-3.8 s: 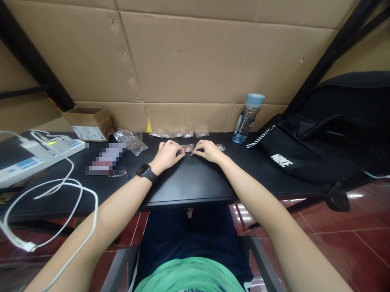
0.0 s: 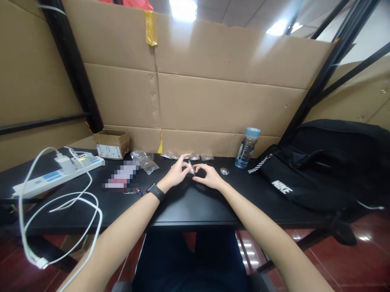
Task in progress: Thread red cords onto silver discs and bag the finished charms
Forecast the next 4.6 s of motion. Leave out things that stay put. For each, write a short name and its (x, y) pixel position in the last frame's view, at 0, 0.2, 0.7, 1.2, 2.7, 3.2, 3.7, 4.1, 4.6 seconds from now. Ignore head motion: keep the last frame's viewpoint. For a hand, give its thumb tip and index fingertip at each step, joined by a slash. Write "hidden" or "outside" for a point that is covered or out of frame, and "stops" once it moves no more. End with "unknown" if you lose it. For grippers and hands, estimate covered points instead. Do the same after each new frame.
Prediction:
small clear bag of finished charms: (191, 170) (192, 169) (199, 165) (200, 155) (208, 158) stops
silver disc: (224, 171) (224, 171) hidden hidden (225, 171) (206, 171) (201, 172) stops
red cord: hidden hidden hidden hidden (180, 172) (188, 169) (193, 171) (196, 171) (197, 171)
left hand: (191, 169)/(191, 157) (192, 168)/(191, 156) (186, 165)/(186, 157) (170, 165)/(172, 162) (180, 172)/(179, 174) (189, 170)/(188, 171) (193, 173)/(193, 171) (195, 172)/(196, 171) (196, 171)/(197, 171)
right hand: (194, 179)/(196, 175) (194, 178)/(197, 173) (200, 174)/(201, 164) (204, 159)/(201, 154) (225, 173)/(222, 166) (207, 176)/(204, 169) (202, 180)/(198, 169) (200, 178)/(199, 167) (199, 178)/(199, 167)

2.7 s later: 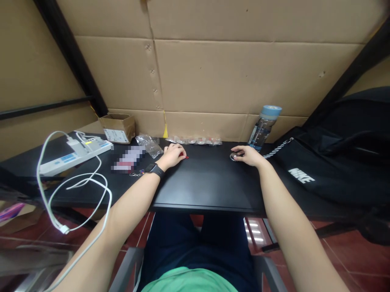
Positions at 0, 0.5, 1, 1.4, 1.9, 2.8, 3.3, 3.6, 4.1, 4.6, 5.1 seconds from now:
silver disc: (234, 156) (212, 155) (206, 156) (203, 155) (203, 154) (201, 156) stops
red cord: (185, 156) (192, 153) (198, 155) stops
left hand: (185, 156)/(185, 158) (193, 154)/(193, 155) (197, 157)/(198, 155) (200, 156)/(200, 155) (201, 155)/(202, 155) (200, 157)/(201, 156) (200, 158)/(199, 153) (199, 157)/(194, 152) (199, 159)/(195, 152) (200, 158)/(200, 156) (199, 157)/(200, 158)
right hand: (234, 158)/(230, 151) (213, 160)/(210, 153) (207, 164)/(203, 153) (205, 163)/(204, 150) (203, 162)/(203, 150) stops

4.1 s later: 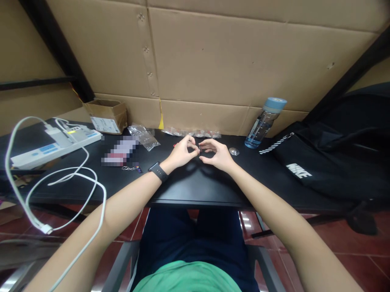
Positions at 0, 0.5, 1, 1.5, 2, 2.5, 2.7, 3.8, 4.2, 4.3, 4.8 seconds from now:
silver disc: (200, 151) (200, 150) (200, 150) (200, 149) (201, 147) (202, 148) (202, 148) (204, 153) (213, 152) stops
red cord: (198, 150) (199, 150) (199, 149) (199, 148) (198, 146) (198, 147) (198, 147) (208, 150) (215, 148) stops
left hand: (198, 152)/(194, 145) (199, 152)/(200, 150) (199, 150)/(200, 152) (202, 149)/(201, 150) (203, 153)/(199, 141) (204, 157)/(204, 143) (204, 158)/(205, 144) (201, 158)/(200, 149) (192, 152)/(196, 150) (190, 150)/(195, 150) (174, 141)/(174, 142)
right hand: (200, 159)/(201, 145) (201, 158)/(201, 145) (200, 158)/(201, 145) (201, 157)/(201, 143) (204, 153)/(203, 143) (205, 150)/(203, 149) (205, 150)/(204, 150) (209, 150)/(210, 151) (218, 146)/(217, 146) (224, 143)/(221, 141) (233, 155)/(230, 149)

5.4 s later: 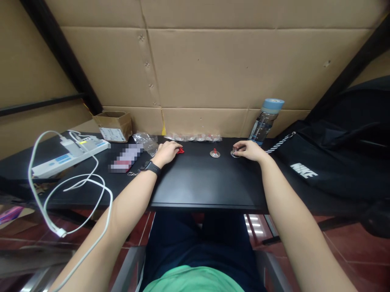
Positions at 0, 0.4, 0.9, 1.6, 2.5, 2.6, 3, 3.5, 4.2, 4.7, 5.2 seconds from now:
silver disc: (235, 152) (231, 144) (206, 150) (204, 151) (203, 153) (204, 153) (201, 154) (201, 155) (202, 154) (203, 152) (204, 151)
red cord: (180, 149) (180, 147) (203, 152) (203, 153) (201, 154) (202, 154) (199, 156) (199, 157) (200, 154) stops
left hand: (178, 149)/(182, 148) (180, 147)/(180, 147) (201, 152)/(203, 151) (203, 153)/(203, 153) (201, 155)/(201, 156) (200, 155)/(201, 156) (200, 156)/(198, 153) (198, 157)/(198, 156) (202, 159)/(203, 149) (204, 158)/(204, 147) (205, 158)/(203, 147)
right hand: (234, 154)/(233, 148) (228, 150)/(228, 140) (208, 157)/(207, 143) (205, 159)/(205, 145) (203, 161)/(204, 147) (203, 161)/(203, 148) (200, 162)/(201, 149) (200, 158)/(202, 149) (202, 153)/(205, 146) (205, 148)/(205, 147) (206, 153)/(205, 153)

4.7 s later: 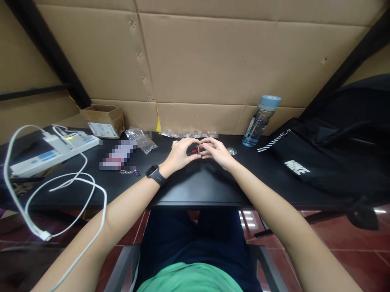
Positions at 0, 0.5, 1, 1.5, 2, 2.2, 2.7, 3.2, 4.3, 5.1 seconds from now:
silver disc: hidden hidden hidden hidden (210, 151) (209, 151) (205, 147) (205, 152) (201, 149) (199, 149)
silver disc: (199, 149) (200, 148) (198, 152) (197, 157) (195, 155) (195, 156) (194, 158) (191, 145) (198, 148) (197, 150)
red cord: hidden hidden hidden hidden (211, 146) (211, 148) (208, 143) (207, 149) (203, 147) (202, 147)
red cord: (195, 151) (195, 148) (201, 151) (198, 152) (195, 151) (195, 150) (195, 153) (189, 142) (196, 147) (194, 151)
left hand: (200, 155)/(201, 144) (202, 155)/(199, 144) (199, 156)/(200, 151) (197, 153)/(197, 154) (196, 150)/(194, 152) (196, 150)/(194, 152) (195, 152)/(195, 153) (189, 141)/(190, 142) (196, 147)/(196, 149) (197, 148)/(201, 151)
right hand: (201, 145)/(201, 144) (202, 150)/(201, 151) (205, 149)/(203, 151) (208, 146)/(204, 146) (212, 149)/(208, 144) (212, 149)/(207, 146) (209, 144)/(207, 143) (209, 151)/(206, 150) (201, 147)/(202, 146) (203, 147)/(201, 146)

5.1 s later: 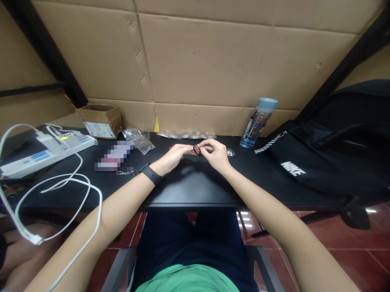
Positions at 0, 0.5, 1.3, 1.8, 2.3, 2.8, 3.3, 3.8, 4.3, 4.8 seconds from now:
silver disc: (197, 150) (196, 151) (196, 155) (204, 151) (206, 148) (211, 144) (213, 146) (211, 161) (220, 161) (213, 159)
silver disc: (196, 151) (194, 152) (195, 156) (202, 152) (204, 149) (209, 145) (211, 146) (209, 163) (219, 163) (212, 160)
red cord: (200, 148) (199, 149) (199, 154) (207, 150) (210, 147) (214, 143) (216, 145) (212, 158) (222, 156) (216, 155)
red cord: (192, 152) hidden hidden hidden hidden (206, 145) (206, 155) (206, 167) (217, 167) (210, 163)
empty clear plastic bag: (144, 144) (144, 144) (144, 144) (134, 137) (146, 139) (180, 138) (195, 157) (193, 163) (201, 161) (191, 164)
bunch of clear plastic bags: (133, 137) (133, 137) (133, 137) (129, 134) (136, 135) (175, 132) (188, 152) (188, 151) (185, 153) (193, 145)
left hand: (196, 149)/(199, 152) (196, 150)/(198, 152) (197, 152)/(199, 156) (160, 151)/(157, 139) (150, 144)/(151, 141) (171, 133)/(169, 126) (184, 151)/(187, 146) (182, 149)/(184, 146) (180, 153)/(182, 148) (190, 141)/(189, 140)
right hand: (201, 148)/(199, 147) (199, 151)/(196, 149) (196, 160)/(192, 154) (203, 155)/(197, 149) (205, 153)/(201, 146) (208, 150)/(205, 142) (210, 152)/(205, 142) (214, 168)/(205, 157) (226, 168)/(209, 157) (218, 164)/(204, 147)

